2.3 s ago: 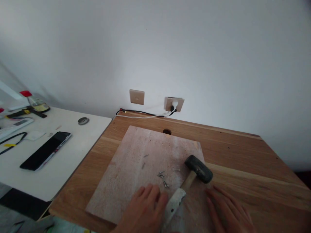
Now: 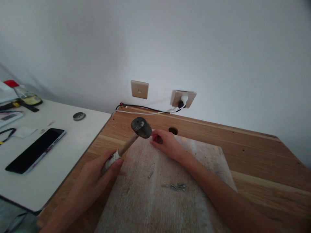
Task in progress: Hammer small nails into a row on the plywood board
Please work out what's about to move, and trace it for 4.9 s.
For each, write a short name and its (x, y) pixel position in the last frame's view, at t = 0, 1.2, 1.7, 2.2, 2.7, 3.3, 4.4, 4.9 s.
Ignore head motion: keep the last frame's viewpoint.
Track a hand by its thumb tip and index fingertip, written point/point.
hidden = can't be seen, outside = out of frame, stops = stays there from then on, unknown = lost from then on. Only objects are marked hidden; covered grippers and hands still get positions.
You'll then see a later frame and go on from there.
black mallet with white-wrapped wooden handle: (124, 149) (123, 149) (124, 149) (140, 149) (141, 150) (132, 149) (146, 152) (143, 152)
small silver nail: (151, 175) (158, 141) (157, 142) hidden hidden (158, 141) stops
small silver nail: (165, 186) (165, 186) (165, 186) (165, 186) (166, 185) (164, 144) hidden hidden
left hand: (122, 158)/(121, 159) (122, 158)/(122, 158) (123, 160)/(123, 155) (134, 160)/(133, 155) (135, 161)/(133, 156) (129, 160)/(128, 154) (140, 163)/(139, 157) (138, 163)/(136, 158)
right hand: (152, 142)/(149, 138) (162, 142)/(157, 142) (161, 143)/(157, 143) (164, 146)/(163, 138) (168, 194)/(165, 190) (170, 144)/(165, 145) (173, 151)/(172, 144) (177, 189)/(173, 190)

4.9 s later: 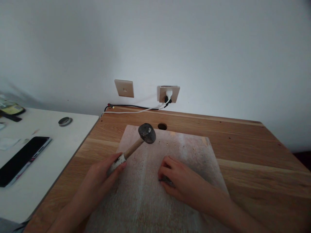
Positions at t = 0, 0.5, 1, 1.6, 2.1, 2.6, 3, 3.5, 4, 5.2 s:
black mallet with white-wrapped wooden handle: (129, 151) (124, 150) (128, 150) (136, 149) (140, 152) (131, 149) (134, 149) (136, 149) (148, 150) (136, 149)
small silver nail: (160, 179) (161, 141) (159, 141) hidden hidden hidden (160, 141) stops
small silver nail: hidden hidden hidden hidden hidden (165, 173) (167, 139) (166, 143) hidden (168, 142)
left hand: (124, 163)/(125, 158) (122, 160)/(122, 155) (124, 161)/(125, 155) (132, 160)/(132, 156) (134, 162)/(134, 155) (128, 158)/(126, 150) (130, 159)/(129, 152) (132, 160)/(131, 153) (142, 161)/(141, 154) (134, 159)/(131, 151)
right hand: (166, 183)/(161, 184) (163, 144)/(160, 144) (161, 141)/(160, 142) (159, 143)/(158, 135) (173, 170)/(171, 172) (172, 175)/(168, 179) (172, 141)/(167, 140) (170, 143)/(166, 144) (172, 146)/(172, 138) (169, 198)/(172, 201)

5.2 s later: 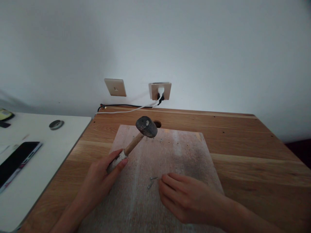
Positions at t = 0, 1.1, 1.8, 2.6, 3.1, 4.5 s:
black mallet with white-wrapped wooden handle: (129, 149) (129, 149) (150, 150) (142, 147) (146, 148) (157, 146)
small silver nail: (159, 183) (168, 141) hidden hidden hidden hidden
small silver nail: (154, 179) (154, 179) (154, 179) (166, 160) (178, 142) hidden
left hand: (126, 159)/(124, 151) (126, 159)/(125, 152) (145, 160)/(145, 155) (140, 157)/(139, 150) (143, 158)/(141, 152) (153, 157)/(152, 151)
right hand: (162, 196)/(166, 199) (172, 142)/(168, 142) (179, 144)/(178, 136) (171, 163)/(168, 166) (180, 142)/(178, 143) (163, 190)/(156, 188)

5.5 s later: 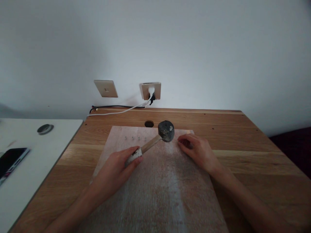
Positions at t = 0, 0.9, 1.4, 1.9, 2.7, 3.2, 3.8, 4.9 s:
black mallet with white-wrapped wooden handle: (146, 147) (163, 150) (160, 184) (166, 183) stops
plywood board: (151, 179) (151, 179) (151, 179) (150, 179) (244, 180) (217, 168) (157, 178) (151, 178)
left hand: (142, 157)/(142, 151) (154, 161)/(156, 154) (144, 200)/(153, 183) (96, 176)/(97, 160) (202, 195)/(201, 167) (194, 189)/(195, 165) (105, 186)/(116, 171) (134, 139)/(137, 141)
right hand: (181, 143)/(178, 143) (194, 147)/(193, 140) (207, 164)/(205, 156) (205, 203)/(202, 184) outside (295, 192)/(277, 182) (221, 181)/(216, 174) (165, 138)/(165, 141)

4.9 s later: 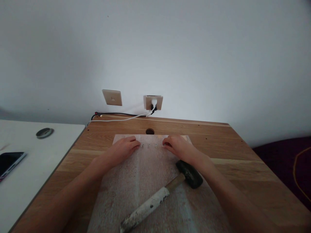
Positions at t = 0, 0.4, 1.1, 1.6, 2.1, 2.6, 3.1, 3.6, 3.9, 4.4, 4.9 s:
plywood board: (154, 184) (154, 184) (154, 184) (154, 184) (156, 185) (136, 185) (87, 188) (101, 187) (131, 183) (165, 191) (162, 189)
left hand: (136, 146)/(138, 147) (140, 142)/(139, 144) (146, 144)/(143, 146) (149, 159)/(152, 160) (102, 188)/(105, 174) (74, 183)/(81, 180) (18, 170)/(24, 171) (47, 175)/(45, 166) (85, 185)/(84, 171) (123, 204)/(125, 184) (142, 212)/(148, 197)
right hand: (165, 146)/(165, 148) (158, 145)/(158, 148) (149, 145)/(150, 148) (156, 157)/(150, 160) (205, 170)/(202, 164) (186, 178)/(182, 168) (137, 193)/(134, 174) (145, 193)/(141, 182) (181, 195)/(174, 183) (211, 202)/(206, 179) (201, 187)/(199, 167)

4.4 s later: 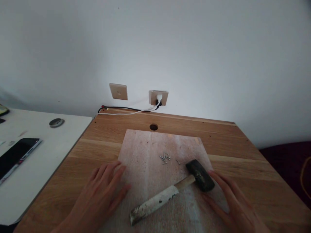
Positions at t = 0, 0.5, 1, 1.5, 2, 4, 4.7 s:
black mallet with white-wrapped wooden handle: (178, 187) (167, 183) (98, 153) (96, 153) (104, 152) hidden (112, 155)
left hand: (127, 188)/(129, 172) (143, 197)/(150, 185) (97, 169)/(94, 171) (93, 166)/(97, 167) (99, 167)/(98, 171) unknown
right hand: (210, 194)/(207, 173) (201, 178)/(200, 160) (161, 157)/(160, 159) (148, 144)/(143, 147) (143, 141)/(138, 142) (165, 159)/(161, 158) (149, 141)/(145, 143)

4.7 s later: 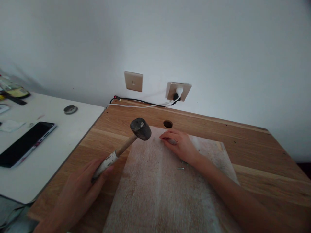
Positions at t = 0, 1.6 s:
black mallet with white-wrapped wooden handle: (122, 149) (134, 144)
left hand: (112, 168)/(111, 161) (126, 161)/(123, 160)
right hand: (163, 139)/(158, 140) (185, 150)/(180, 151)

